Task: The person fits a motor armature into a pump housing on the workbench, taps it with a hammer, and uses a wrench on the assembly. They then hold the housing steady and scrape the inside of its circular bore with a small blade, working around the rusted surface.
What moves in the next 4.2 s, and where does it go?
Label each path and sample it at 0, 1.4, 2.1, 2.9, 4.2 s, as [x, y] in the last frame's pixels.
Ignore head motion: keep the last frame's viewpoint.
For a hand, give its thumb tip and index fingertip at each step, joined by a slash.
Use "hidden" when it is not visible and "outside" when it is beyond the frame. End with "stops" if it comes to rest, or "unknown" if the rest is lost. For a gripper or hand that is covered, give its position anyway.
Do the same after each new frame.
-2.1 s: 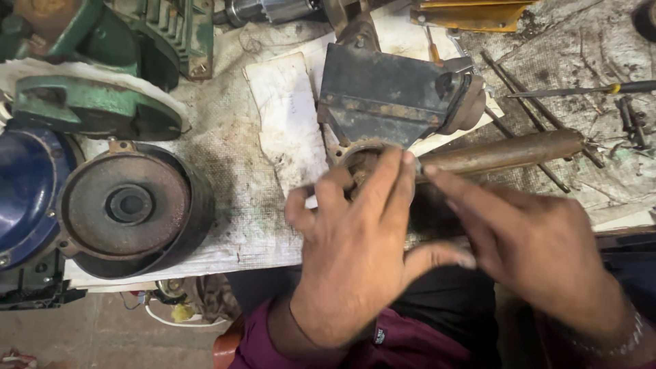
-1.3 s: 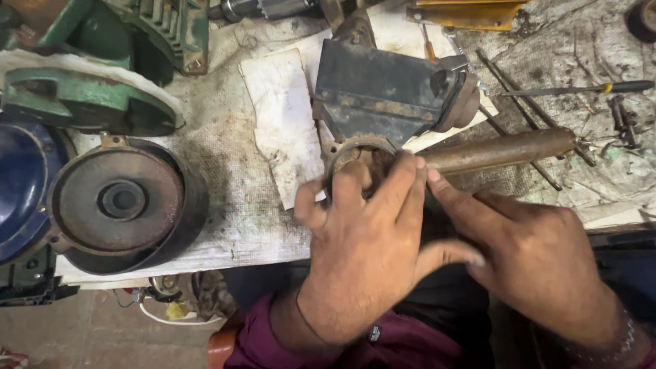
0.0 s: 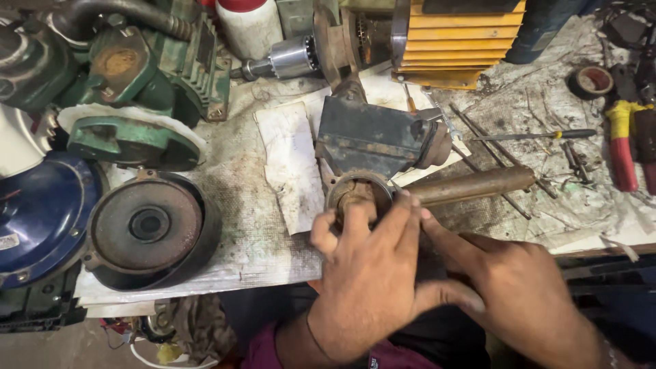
small flat metal scraper blade: [395, 189] [399, 197] [395, 196] [407, 204] [398, 211]
left hand: [474, 297]/[409, 206] [401, 256]/[334, 129] [402, 269]/[340, 133] [402, 270]/[347, 136] [399, 269]/[353, 136]
right hand: [440, 290]/[428, 215] [437, 245]/[417, 203] [434, 247]/[408, 201] [462, 264]/[434, 221] [458, 228]/[416, 217]

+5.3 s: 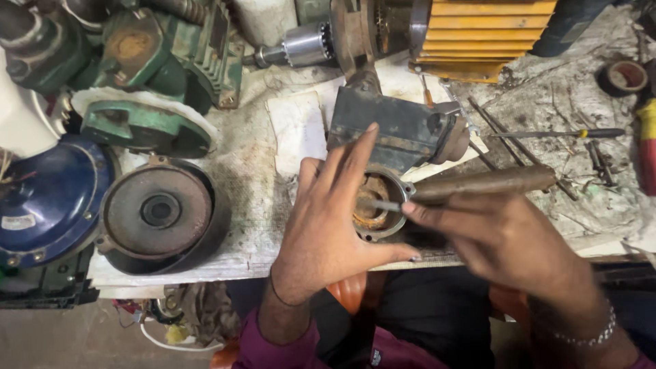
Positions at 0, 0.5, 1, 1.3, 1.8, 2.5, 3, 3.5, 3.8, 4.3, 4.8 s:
small flat metal scraper blade: [383, 205] [402, 182] [409, 182] [408, 180] [393, 202] [384, 215] [396, 195] [398, 197] [409, 217] [403, 230] [394, 216]
left hand: [411, 260]/[368, 126] [409, 257]/[367, 124] [413, 261]/[369, 128] [413, 261]/[370, 129] [409, 264]/[368, 130] [413, 265]/[368, 128] [414, 264]/[369, 129] [383, 272]/[346, 131] [380, 270]/[347, 134] [379, 268]/[353, 136] [381, 268]/[352, 138]
right hand: [457, 224]/[422, 204] [455, 199]/[419, 194] [472, 202]/[430, 186] [474, 202]/[429, 189] [472, 205]/[424, 195] [471, 207]/[426, 204] [463, 221]/[422, 209] [463, 252]/[431, 220] [462, 276]/[422, 231] [460, 286]/[424, 233] [455, 280]/[420, 234]

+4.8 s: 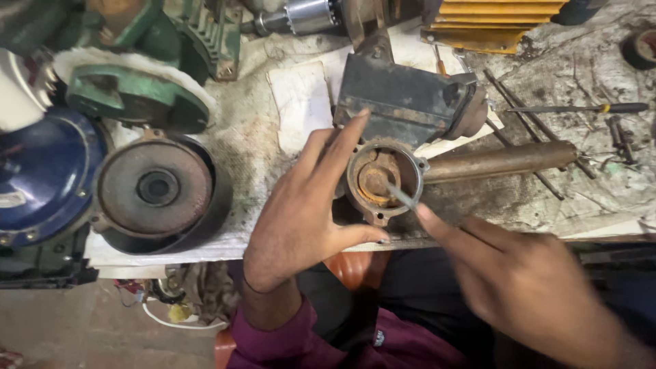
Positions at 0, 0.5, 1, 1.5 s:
small flat metal scraper blade: [401, 196] [412, 184] [422, 173] [410, 198]
right hand: [462, 261]/[429, 214] [461, 252]/[430, 206] [477, 234]/[456, 195] [460, 264]/[439, 217]

